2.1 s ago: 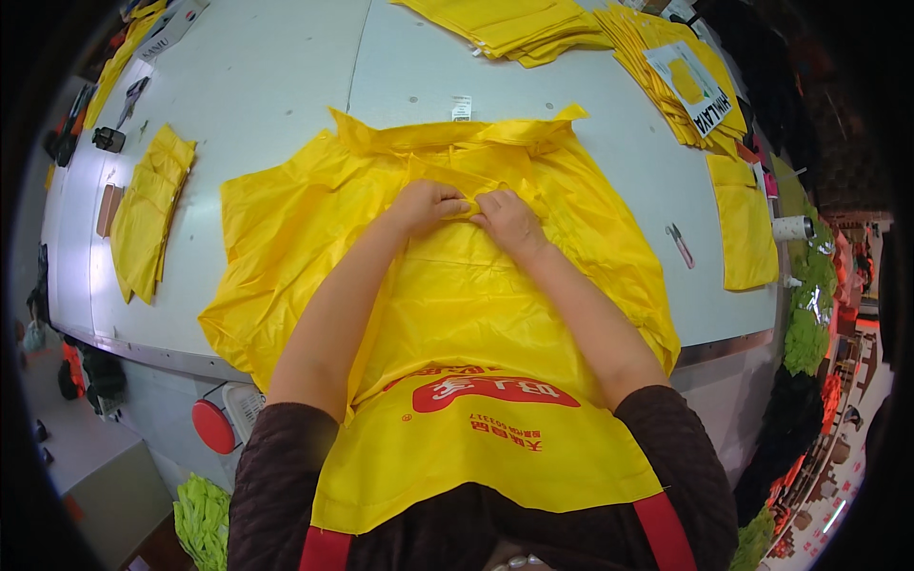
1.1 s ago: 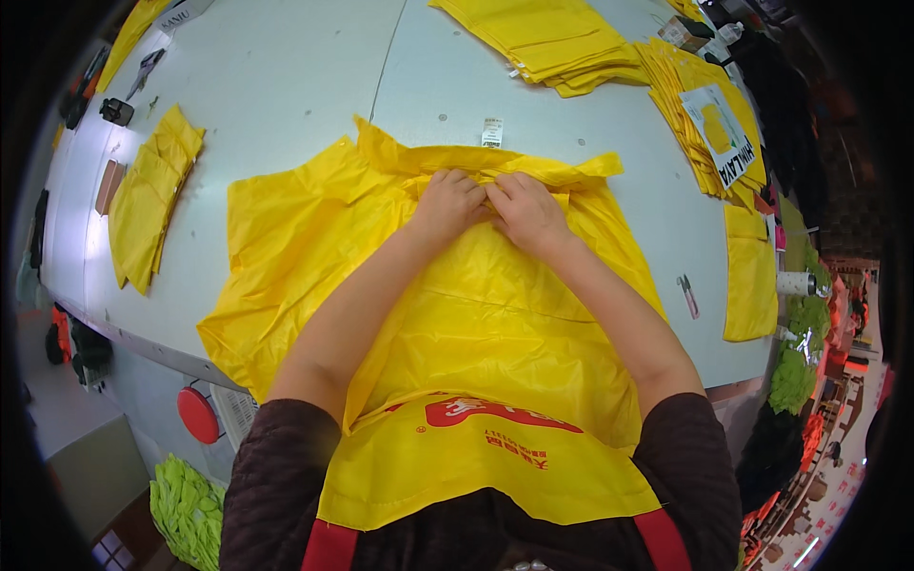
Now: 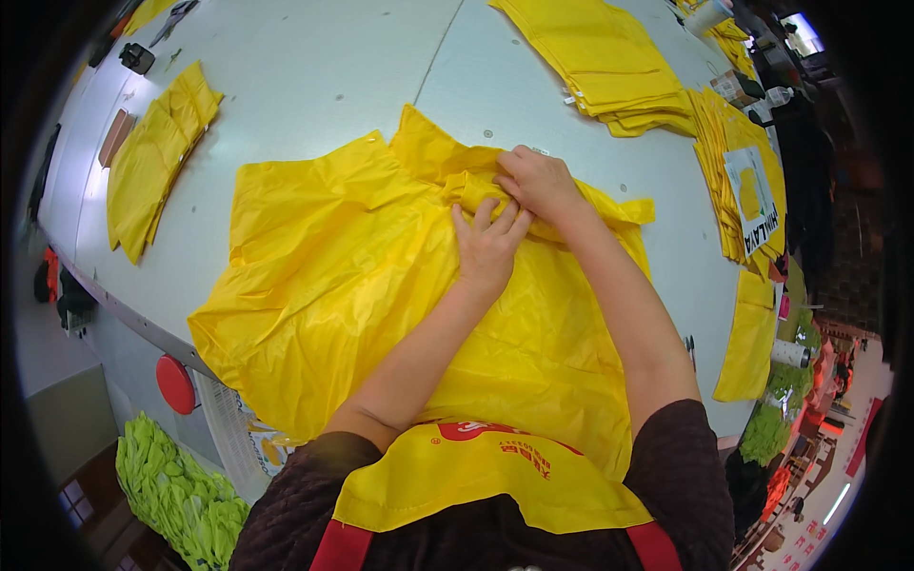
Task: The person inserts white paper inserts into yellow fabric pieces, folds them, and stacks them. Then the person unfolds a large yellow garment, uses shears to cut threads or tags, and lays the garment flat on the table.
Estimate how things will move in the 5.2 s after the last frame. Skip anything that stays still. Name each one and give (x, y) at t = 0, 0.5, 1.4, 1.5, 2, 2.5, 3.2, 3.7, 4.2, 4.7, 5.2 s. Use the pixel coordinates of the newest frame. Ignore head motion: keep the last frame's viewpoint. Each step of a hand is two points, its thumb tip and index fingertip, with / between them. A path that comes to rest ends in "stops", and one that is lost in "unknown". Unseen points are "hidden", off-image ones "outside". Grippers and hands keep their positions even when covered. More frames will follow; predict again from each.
large yellow raincoat: (428, 293) (424, 275) (463, 276) (468, 275) (467, 281) (463, 280) (464, 283) (460, 286) (469, 293) (475, 288) (497, 293)
left hand: (514, 228)/(527, 209) (521, 218)/(540, 203) (531, 198)/(526, 182) (529, 197)/(524, 182) (507, 183)/(490, 179) (578, 210)/(575, 200) (559, 196)/(551, 193) (567, 198)/(558, 196) (575, 220)/(574, 207) (588, 231)/(588, 215) (584, 222)/(588, 209)
right hand: (507, 176)/(512, 172) (509, 141)/(511, 140) (549, 174)/(552, 168) (553, 173)/(555, 168) (558, 175)/(565, 167) (581, 164)/(583, 168) (579, 189)/(582, 194) (586, 184)/(587, 189) (586, 207)/(591, 205) (625, 201)/(620, 191) (619, 214)/(622, 215)

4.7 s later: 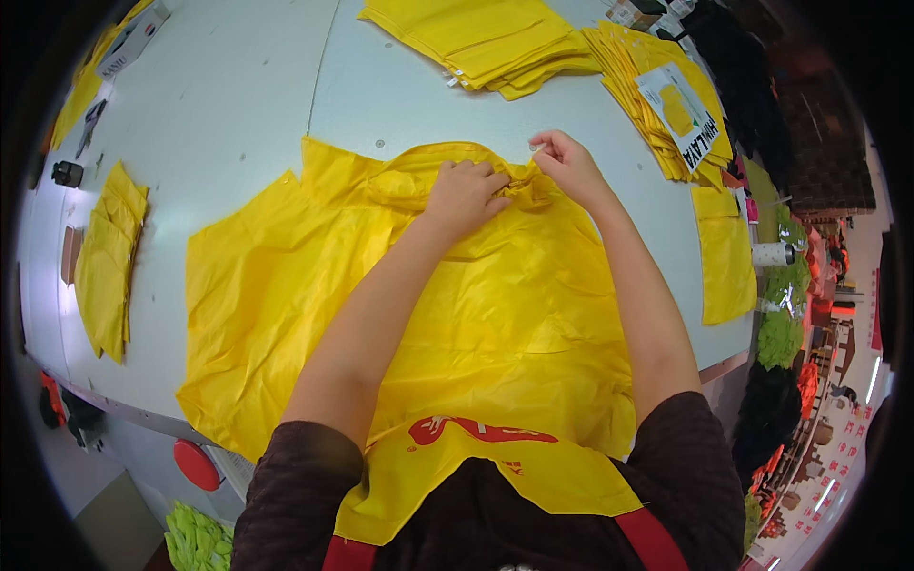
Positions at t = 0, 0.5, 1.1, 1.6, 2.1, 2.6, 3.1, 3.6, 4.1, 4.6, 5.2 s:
large yellow raincoat: (414, 293) (433, 291) (432, 291) (433, 298) (423, 297) (399, 298) (382, 319) (354, 342) (349, 354) (347, 367) (352, 366)
small pink-handled thread snips: (663, 287) (663, 287) (663, 287) (663, 287) (663, 287) (661, 285) (656, 290) (569, 292) (293, 301) (349, 366) (333, 333)
left hand: (507, 202)/(503, 186) (498, 195)/(499, 180) (518, 179)/(508, 174) (453, 177)/(446, 182) (332, 183)/(321, 165) (264, 204)/(241, 190) (292, 217)/(294, 214) (309, 264)/(296, 252) (332, 287)/(322, 283) (345, 312)/(344, 313) (351, 313)/(352, 312)
right hand: (533, 160)/(528, 152) (531, 174)/(536, 174) (534, 174)/(535, 173) (546, 169)/(548, 169) (567, 160)/(569, 152) (668, 294)/(671, 279) (658, 286)/(661, 285) (403, 274)/(398, 245) (341, 273)/(343, 269) (391, 332)/(387, 319) (390, 306)/(397, 288)

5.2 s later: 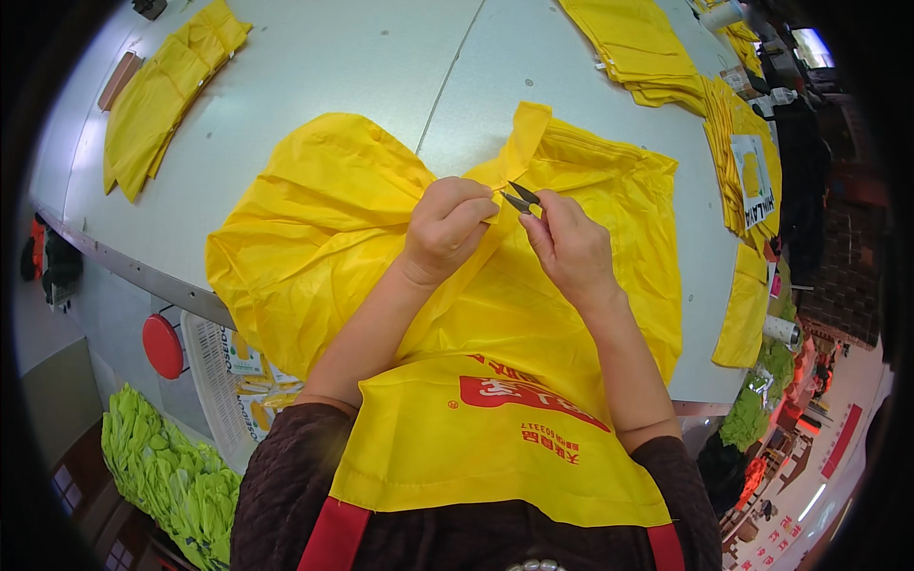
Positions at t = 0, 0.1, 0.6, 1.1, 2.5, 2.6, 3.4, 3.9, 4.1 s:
large yellow raincoat: (457, 264) (457, 264) (491, 239) (545, 248) (518, 276) (516, 273) (613, 212) (498, 175) (497, 168)
small pink-handled thread snips: (527, 203) (527, 201) (615, 216) (685, 266) hidden hidden hidden hidden (505, 347)
left hand: (475, 211)/(489, 207) (475, 212)/(489, 208) (438, 168)/(444, 146) (644, 168)/(647, 137) (367, 289)/(348, 240) (379, 297)/(357, 253) unknown
right hand: (525, 218)/(541, 203) (525, 217)/(541, 203) (591, 226)/(601, 218) (655, 256)/(660, 263) (590, 378)/(612, 363) (585, 378)/(606, 362) unknown

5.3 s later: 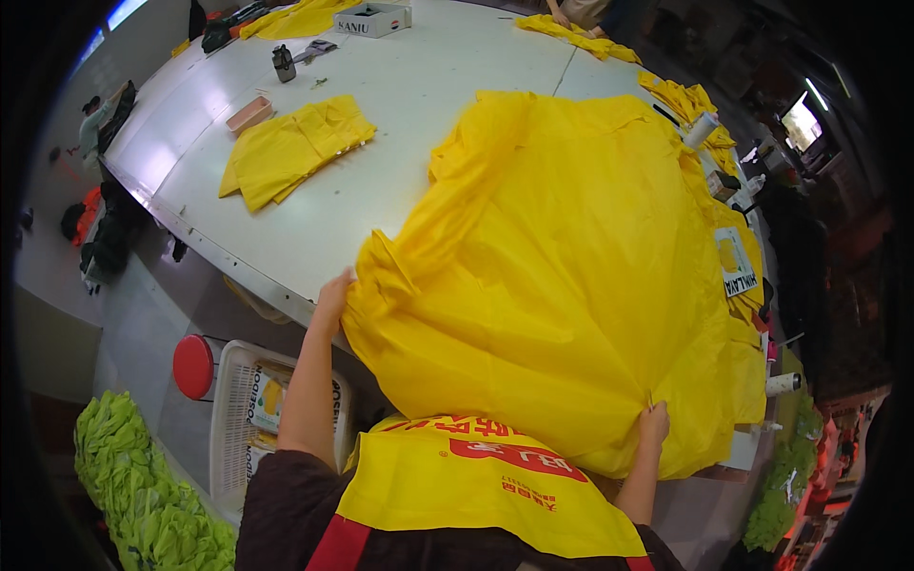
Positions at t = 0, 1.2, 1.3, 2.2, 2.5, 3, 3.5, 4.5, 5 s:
large yellow raincoat: (557, 278) (586, 272) (585, 271) (570, 256) (554, 239) (551, 259) (538, 271) (527, 278) (520, 280)
small pink-handled thread snips: (650, 404) hidden hidden hidden (564, 329) (551, 283) (537, 297) (559, 325) (546, 323)
left hand: (349, 273)/(356, 279) (353, 225)/(353, 238) (363, 204)/(360, 217) (428, 203)/(417, 178) (431, 273)/(423, 239) (484, 306)/(488, 288) (450, 265)/(464, 276) (482, 300)/(485, 308) (481, 312)/(488, 320)
right hand: (652, 408)/(655, 411) (576, 329)/(581, 334) (575, 322)/(580, 329) (576, 313)/(569, 321) (546, 327)/(554, 317) (539, 280)/(535, 283) (520, 302)/(518, 307) (542, 327)/(546, 322) (515, 346)/(518, 331)

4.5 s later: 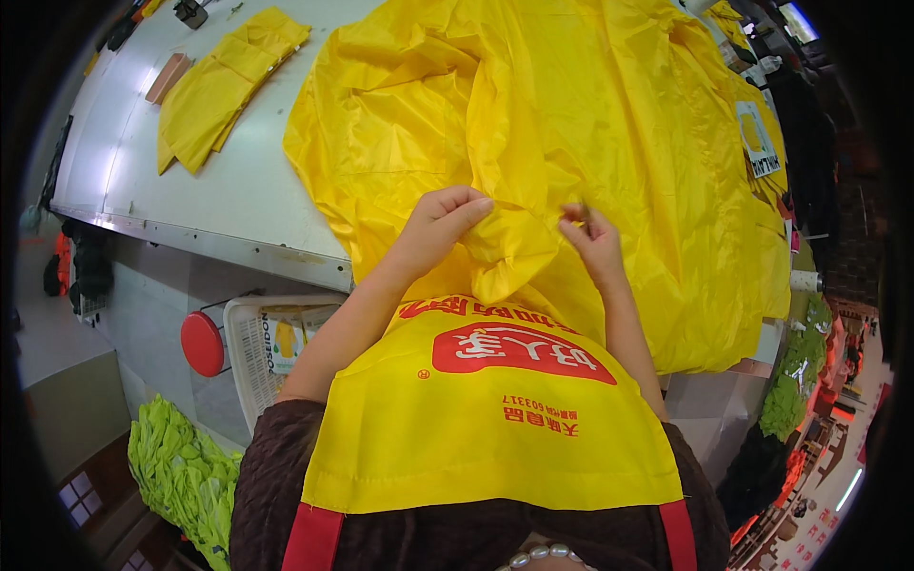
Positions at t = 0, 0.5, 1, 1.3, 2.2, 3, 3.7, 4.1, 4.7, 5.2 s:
large yellow raincoat: (536, 164) (530, 171) (530, 173) (538, 151) (535, 135) (498, 100) (480, 83) (479, 92) (512, 106) (561, 151)
small pink-handled thread snips: (583, 217) (570, 223) (544, 221) (584, 203) hidden (551, 21) (454, 104) (479, 58) (503, 174) (563, 255)
left hand: (483, 204)/(489, 213) (485, 221)/(496, 227) (499, 234)/(508, 230) (507, 256)/(496, 222) (505, 186)/(496, 167) (397, 73)/(385, 42) (343, 54)/(351, 46) (344, 56)/(348, 47) (318, 203)/(299, 192) (317, 234)/(314, 222)
right hand: (562, 221)/(565, 213) (535, 257)/(535, 236) (523, 242)/(528, 217) (544, 187)/(572, 193) (739, 218)/(746, 218) (544, 19)/(547, 22) (458, 99)/(455, 90) (467, 62)/(477, 69) (504, 179)/(492, 164) (558, 255)/(558, 245)

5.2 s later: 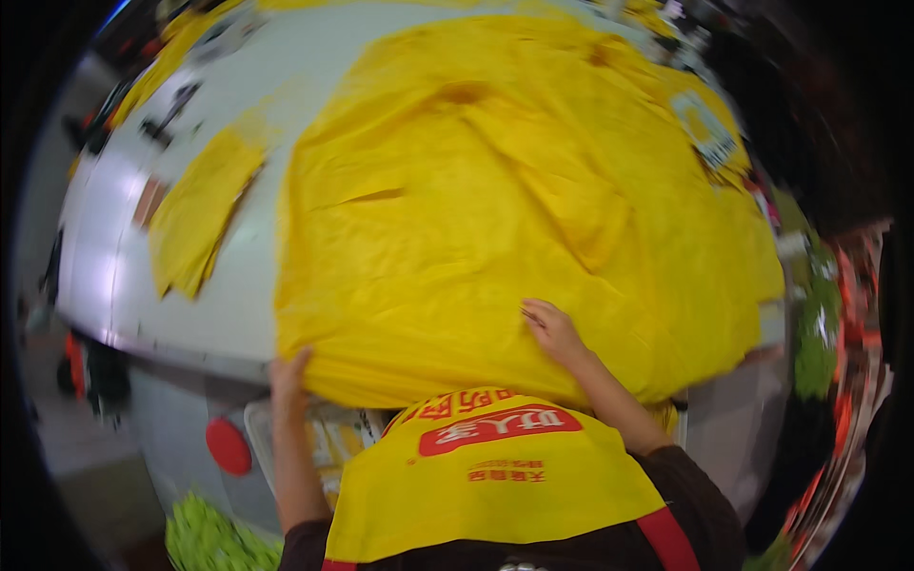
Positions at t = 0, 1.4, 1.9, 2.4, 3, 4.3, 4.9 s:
large yellow raincoat: (507, 221) (449, 238) (436, 241) (424, 222) (434, 206) (426, 216) (433, 215)
small pink-handled thread snips: (534, 318) (568, 266) (608, 314) (627, 258) (563, 216) hidden (559, 205)
left hand: (309, 350)/(305, 337) (506, 303)/(516, 292) (324, 286)/(318, 285) (470, 215)/(453, 195) (433, 251)/(436, 227) (464, 225)/(467, 207) (444, 219)/(444, 209)
right hand: (529, 320)/(527, 310) (553, 268)/(559, 279) (593, 326)/(603, 331) (628, 242)/(616, 256) (552, 220)/(545, 220) (551, 204)/(545, 195) (551, 210)/(554, 206)

